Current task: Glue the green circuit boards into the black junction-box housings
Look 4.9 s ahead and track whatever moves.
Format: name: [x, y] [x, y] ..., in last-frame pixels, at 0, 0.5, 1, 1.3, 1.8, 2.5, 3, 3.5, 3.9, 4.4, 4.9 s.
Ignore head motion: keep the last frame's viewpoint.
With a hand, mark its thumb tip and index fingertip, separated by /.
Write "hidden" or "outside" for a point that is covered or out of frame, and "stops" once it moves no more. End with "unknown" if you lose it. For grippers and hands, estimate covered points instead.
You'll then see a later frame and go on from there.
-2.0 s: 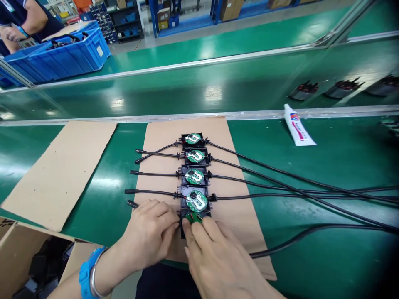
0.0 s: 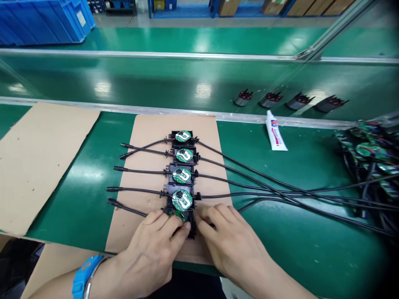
green circuit board with black cables: [182, 199] [182, 199] [189, 196] [184, 196] [179, 193] [180, 195] [183, 194] [184, 196] [183, 195] [180, 194] [180, 194]
left hand: [168, 242]/[191, 225] [175, 247]/[193, 228] [154, 196]/[160, 198] [160, 194]/[161, 201] [161, 191]/[166, 195] [166, 199]/[175, 194] [171, 208]/[181, 210] [171, 211]/[192, 200] [170, 206]/[193, 196] [162, 177]/[171, 172] [168, 170]/[171, 172]
right hand: [206, 226]/[199, 232] [205, 221]/[200, 233] [221, 210]/[210, 206] [213, 214]/[199, 215] [190, 206]/[181, 200] [190, 207]/[184, 205] [203, 206]/[201, 213] [209, 204]/[199, 205] [207, 198]/[200, 202] [208, 176]/[199, 173] [212, 182]/[202, 186]

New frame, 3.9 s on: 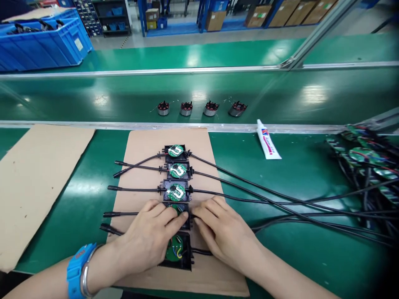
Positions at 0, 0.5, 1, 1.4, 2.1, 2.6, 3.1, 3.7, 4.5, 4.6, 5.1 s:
left hand: [165, 228]/[187, 215] [154, 197]/[164, 191] [160, 190]/[164, 190] [159, 189]/[163, 190] [159, 189]/[162, 191] [157, 187]/[158, 195] [152, 199]/[167, 186] [165, 196]/[173, 193] [167, 202]/[184, 192] [167, 203]/[183, 192] [167, 202]/[180, 194]
right hand: [201, 217]/[195, 222] [201, 193]/[192, 190] [204, 201]/[195, 205] [193, 201]/[181, 195] [187, 204]/[178, 199] [182, 202]/[179, 201] [180, 200]/[178, 202] [193, 203]/[188, 197] [197, 196]/[193, 201] [197, 197]/[192, 201] [194, 193]/[195, 203]

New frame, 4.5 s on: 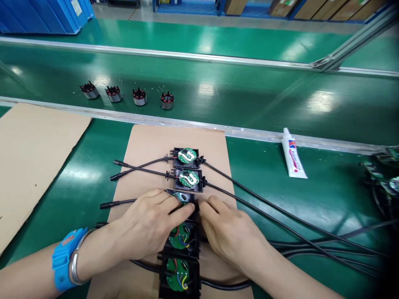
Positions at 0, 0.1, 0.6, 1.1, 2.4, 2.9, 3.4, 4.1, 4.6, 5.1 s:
green circuit board with black cables: [182, 199] [182, 200] [182, 200] [180, 202] [173, 203] [177, 210] stops
left hand: [172, 219]/[193, 208] [171, 220]/[191, 208] [171, 218]/[187, 209] [169, 219]/[188, 209] [157, 202]/[159, 206] [164, 175]/[169, 175] [173, 176]/[173, 175] [173, 170]/[167, 181] [169, 174]/[165, 176] [165, 195]/[177, 178]
right hand: [207, 214]/[201, 219] [207, 215]/[200, 217] [205, 212]/[205, 222] [205, 213]/[199, 216] [163, 224]/[163, 217] [230, 200]/[217, 193] [209, 191]/[203, 192] [196, 190]/[191, 188] [195, 191]/[192, 192] [198, 192]/[192, 192]

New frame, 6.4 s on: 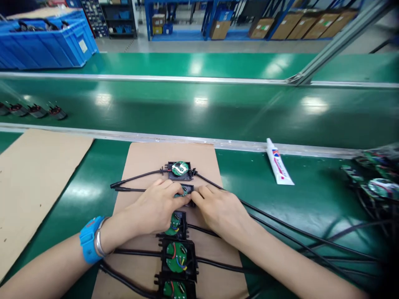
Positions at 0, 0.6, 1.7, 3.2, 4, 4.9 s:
left hand: [170, 207]/[189, 200] [170, 208]/[192, 200] [168, 167]/[164, 172] [159, 171]/[168, 168] [172, 184]/[179, 184] [172, 185]/[185, 179]
right hand: [203, 198]/[198, 203] [201, 195]/[198, 202] [194, 172]/[190, 173] [189, 182]/[185, 181] [203, 186]/[197, 182] [197, 180]/[194, 179]

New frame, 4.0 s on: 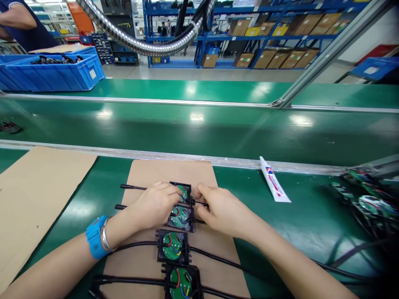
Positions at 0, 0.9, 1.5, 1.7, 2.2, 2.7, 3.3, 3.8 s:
green circuit board with black cables: [182, 193] [182, 192] [184, 193] [185, 193] [176, 192] [173, 191] [177, 192] [177, 192]
left hand: [173, 202]/[180, 203] [173, 204]/[185, 198] [177, 201]/[187, 198] [176, 199]/[189, 198] [163, 192]/[164, 193] [165, 190]/[165, 192] [162, 212]/[163, 216] outside
right hand: [203, 206]/[197, 201] [197, 199]/[194, 197] [198, 194]/[190, 197] [198, 193]/[189, 194] [182, 196]/[183, 197] [172, 202]/[170, 193] [160, 228]/[166, 228] outside

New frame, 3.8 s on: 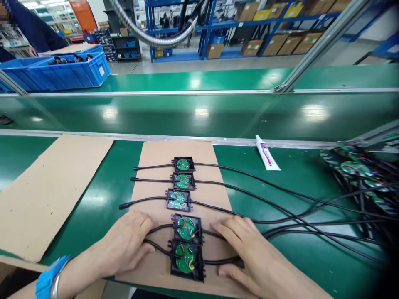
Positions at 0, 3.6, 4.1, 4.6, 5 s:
bunch of black plastic housings: hidden hidden outside outside [105, 197]
black plastic housing: hidden hidden hidden outside [156, 221]
left hand: [149, 253]/[155, 236] [63, 273]/[61, 269] outside outside [104, 200]/[103, 186]
right hand: [227, 269]/[214, 237] [80, 261]/[67, 264] [60, 270]/[52, 275] outside [136, 220]/[139, 226]

